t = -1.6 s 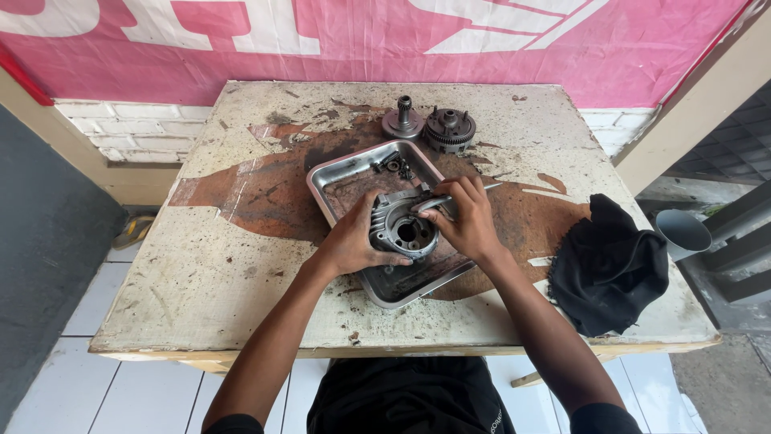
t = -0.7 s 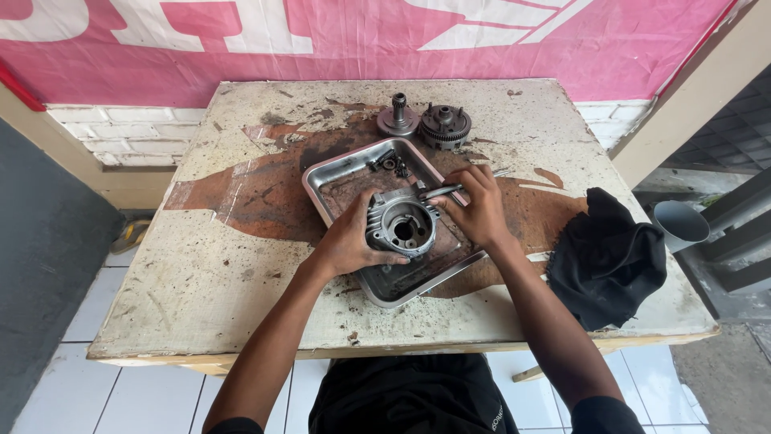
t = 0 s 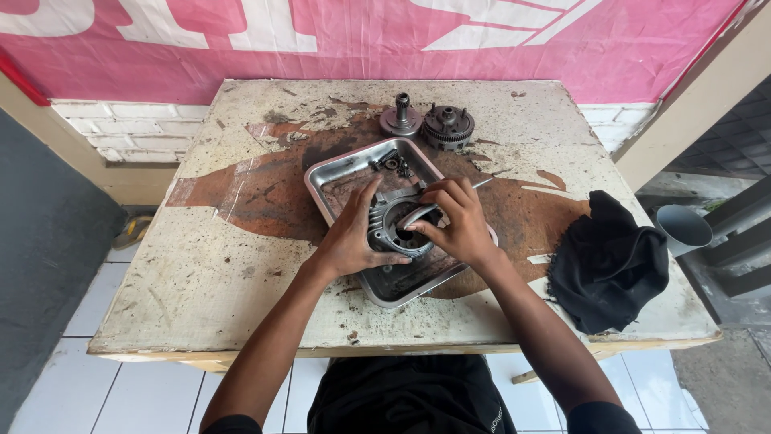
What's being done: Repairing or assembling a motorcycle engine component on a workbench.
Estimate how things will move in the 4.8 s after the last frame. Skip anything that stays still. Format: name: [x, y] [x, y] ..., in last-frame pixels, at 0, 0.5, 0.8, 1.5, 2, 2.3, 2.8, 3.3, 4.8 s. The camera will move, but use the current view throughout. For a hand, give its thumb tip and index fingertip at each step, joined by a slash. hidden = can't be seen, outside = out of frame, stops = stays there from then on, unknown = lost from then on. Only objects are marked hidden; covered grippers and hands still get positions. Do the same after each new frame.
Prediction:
slim metal hand tool: [431, 207] [433, 205] [451, 192] [444, 196] [443, 196] [452, 191] [449, 194] [447, 196] [432, 207]
left hand: [411, 257]/[383, 175] [411, 254]/[403, 192] [409, 254]/[405, 202] [408, 254]/[399, 227] [408, 253]/[398, 227] [407, 255]/[397, 226] [407, 254]/[392, 227] stops
right hand: [408, 223]/[422, 203] [413, 220]/[428, 201] [427, 205]/[444, 191] [421, 208]/[438, 194] [420, 208]/[437, 192] [430, 202]/[444, 191] [427, 205]/[443, 191] [424, 209]/[439, 195] [409, 222]/[427, 202]

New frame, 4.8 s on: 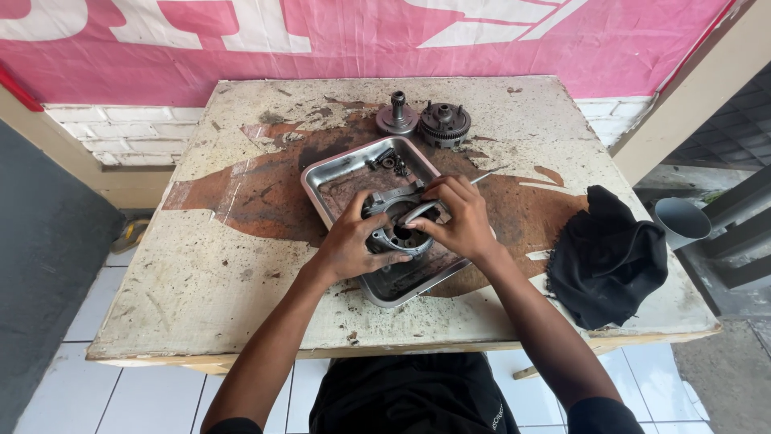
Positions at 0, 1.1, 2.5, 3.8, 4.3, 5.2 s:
slim metal hand tool: [430, 205] [429, 204] [454, 184] [464, 178] stops
right hand: [407, 221]/[425, 201] [405, 221]/[424, 201] [435, 190]/[447, 184] [443, 183]/[458, 178] [443, 184]/[460, 178] [446, 176]/[458, 172]

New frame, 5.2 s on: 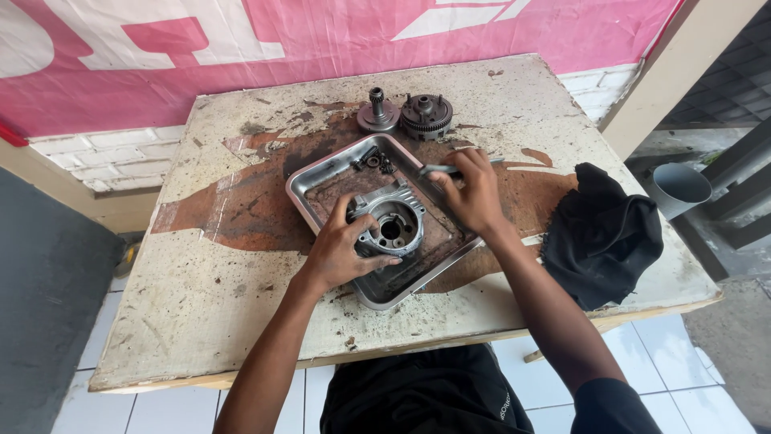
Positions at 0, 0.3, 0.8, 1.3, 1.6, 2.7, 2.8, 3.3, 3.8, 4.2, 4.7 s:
slim metal hand tool: [451, 170] [427, 190] [421, 191] [432, 183] [424, 191] [422, 194] [424, 191] [420, 194] [421, 196] [436, 185] [436, 185]
right hand: [429, 172]/[440, 167] [407, 203]/[411, 191] [400, 202]/[411, 191] [413, 192]/[421, 181] [403, 203]/[417, 190] [404, 208]/[410, 194] [406, 203]/[413, 192] [401, 211]/[408, 195] [399, 214]/[412, 195] [411, 198]/[426, 184] [412, 195]/[427, 184]

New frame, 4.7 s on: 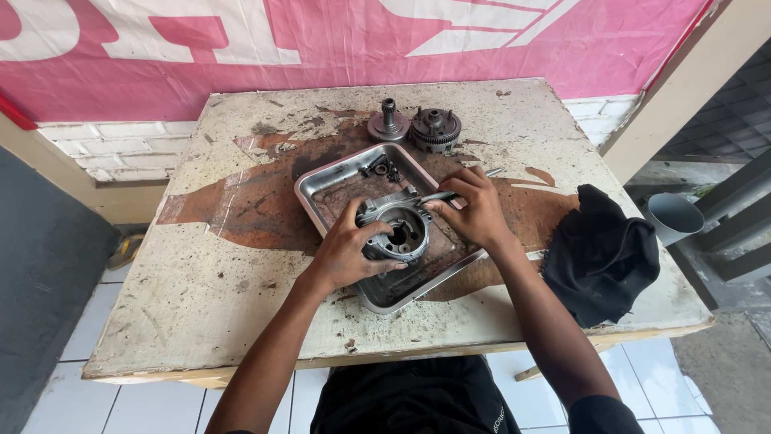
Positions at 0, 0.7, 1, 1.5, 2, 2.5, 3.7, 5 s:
slim metal hand tool: [447, 195] [448, 192] [435, 201] [435, 202] [426, 208] [425, 208] [427, 206] [438, 198]
right hand: [423, 203]/[438, 194] [424, 199]/[441, 192] [412, 209]/[428, 198] [412, 212]/[426, 201] [404, 221]/[417, 207] [403, 222]/[417, 206] [405, 224]/[419, 199] [415, 210]/[438, 197]

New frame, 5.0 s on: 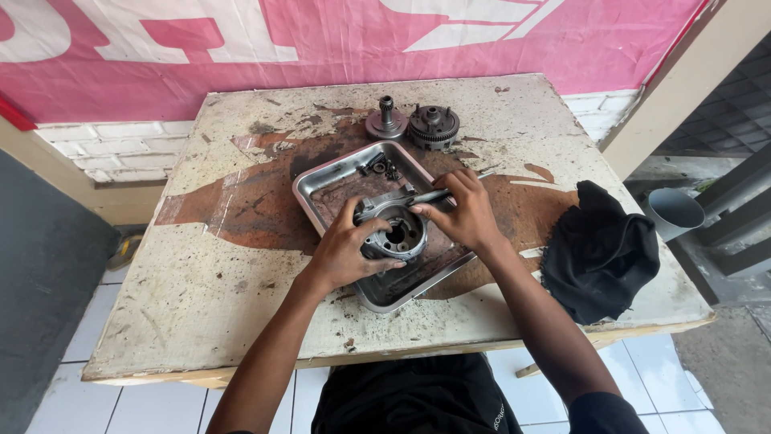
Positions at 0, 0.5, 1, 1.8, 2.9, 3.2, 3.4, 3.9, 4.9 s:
slim metal hand tool: [437, 195] [436, 197] [430, 201] [427, 205] [425, 204] [437, 196] [426, 205] stops
right hand: [414, 208]/[437, 194] [411, 211]/[433, 195] [405, 218]/[426, 197] [402, 223]/[423, 203] [401, 222]/[423, 202] [411, 212]/[433, 196] [400, 222]/[423, 202] stops

